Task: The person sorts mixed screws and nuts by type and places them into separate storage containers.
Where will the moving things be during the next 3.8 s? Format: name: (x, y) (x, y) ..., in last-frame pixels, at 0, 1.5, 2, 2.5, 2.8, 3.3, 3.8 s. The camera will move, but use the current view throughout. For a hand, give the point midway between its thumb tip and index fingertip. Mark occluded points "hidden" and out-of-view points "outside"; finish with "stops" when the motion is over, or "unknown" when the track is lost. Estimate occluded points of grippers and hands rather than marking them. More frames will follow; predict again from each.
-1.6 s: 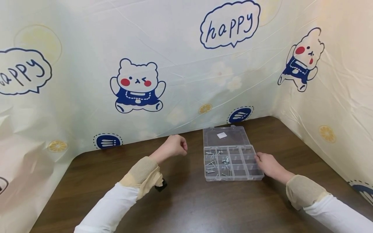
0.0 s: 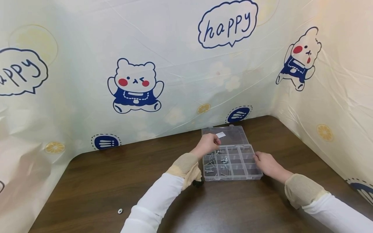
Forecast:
left hand: (214, 146) (169, 176) (153, 187) (136, 197) (126, 203) (120, 210) (115, 211)

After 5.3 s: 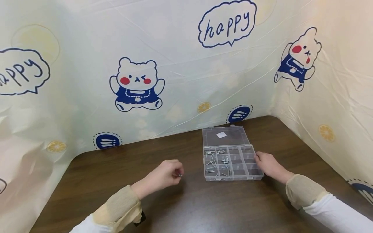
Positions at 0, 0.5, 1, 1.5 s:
round silver flange nut: (180, 175) (195, 165) (210, 155) (219, 148)
left hand: (175, 177) (189, 166) (205, 155) (213, 148)

